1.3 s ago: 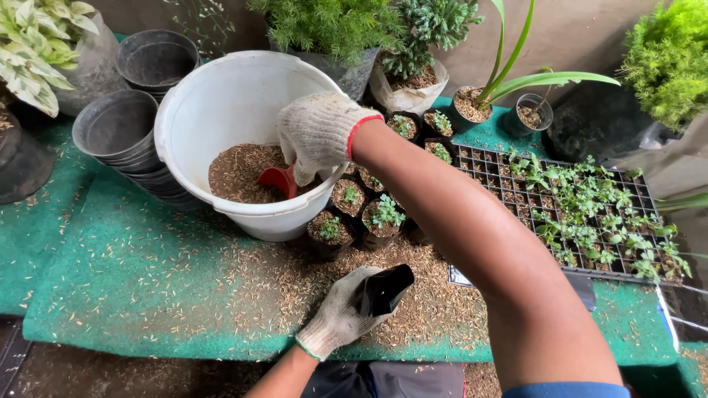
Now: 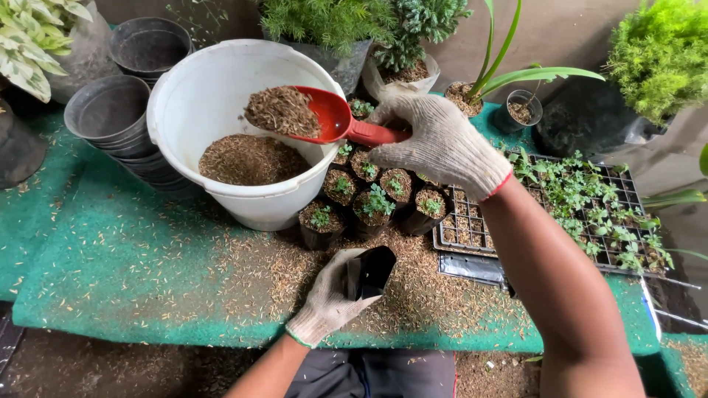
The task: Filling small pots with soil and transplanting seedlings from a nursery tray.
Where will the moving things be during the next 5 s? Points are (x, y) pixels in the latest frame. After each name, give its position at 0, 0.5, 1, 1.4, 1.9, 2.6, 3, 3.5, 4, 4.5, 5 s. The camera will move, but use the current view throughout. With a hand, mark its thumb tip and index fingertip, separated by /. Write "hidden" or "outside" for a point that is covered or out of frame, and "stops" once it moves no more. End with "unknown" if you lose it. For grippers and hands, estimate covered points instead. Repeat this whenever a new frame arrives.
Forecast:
red plastic scoop: (323, 117) (417, 190) (462, 283) (444, 285) (414, 283) (383, 287) (383, 287) (467, 272) (384, 261) (381, 264) (437, 239)
small black plastic planting bag: (371, 273) (369, 270) (366, 275) (366, 283) (374, 287) (367, 286) (366, 288) (377, 282) (369, 291) (361, 294) (388, 274)
left hand: (379, 302)/(370, 257) (352, 253)/(356, 251) (371, 289)/(361, 252) (365, 293)/(364, 256) (390, 311)/(376, 259) (390, 303)/(378, 257) (383, 295)/(375, 257) (382, 304)/(376, 260) (392, 311)/(374, 263) (401, 312)/(374, 258) (398, 299)/(393, 253)
right hand: (373, 159)/(381, 135) (461, 229)/(457, 208) (508, 315)/(506, 291) (488, 314)/(484, 295) (474, 295)/(458, 284) (431, 277)/(434, 282) (429, 292)/(423, 297) (519, 328)/(524, 297) (401, 297)/(409, 289) (395, 291)/(404, 284) (414, 279)/(423, 279)

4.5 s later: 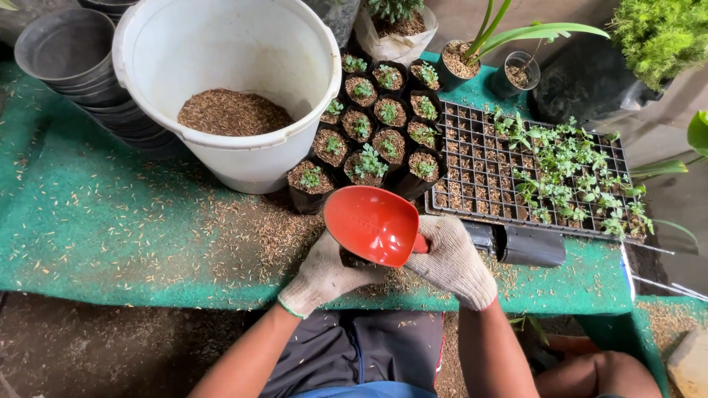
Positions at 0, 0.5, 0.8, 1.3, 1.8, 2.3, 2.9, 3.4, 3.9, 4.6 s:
red plastic scoop: (376, 228) (435, 201) (395, 207) (369, 208) (384, 186) (359, 191) (468, 227) (464, 232) (434, 187) (418, 173)
small black plastic planting bag: (356, 258) (383, 238) (385, 250) (389, 261) (381, 246) (375, 248) (359, 238) (377, 233) (386, 242) (384, 249)
left hand: (397, 274)/(369, 223) (393, 262)/(389, 217) (388, 265)/(388, 221) (385, 239)/(383, 238) (413, 245)/(396, 213) (356, 209)/(370, 216) (374, 254)/(355, 225) (389, 243)/(366, 210) (376, 217)/(380, 215) (381, 241)/(383, 212)
right hand: (390, 255)/(400, 248) (411, 242)/(419, 242) (403, 236)/(413, 215) (394, 240)/(395, 217) (386, 238)/(404, 186) (388, 230)/(390, 211) (426, 253)/(432, 238) (424, 252)/(416, 241) (403, 238)/(411, 195) (396, 229)/(394, 197)

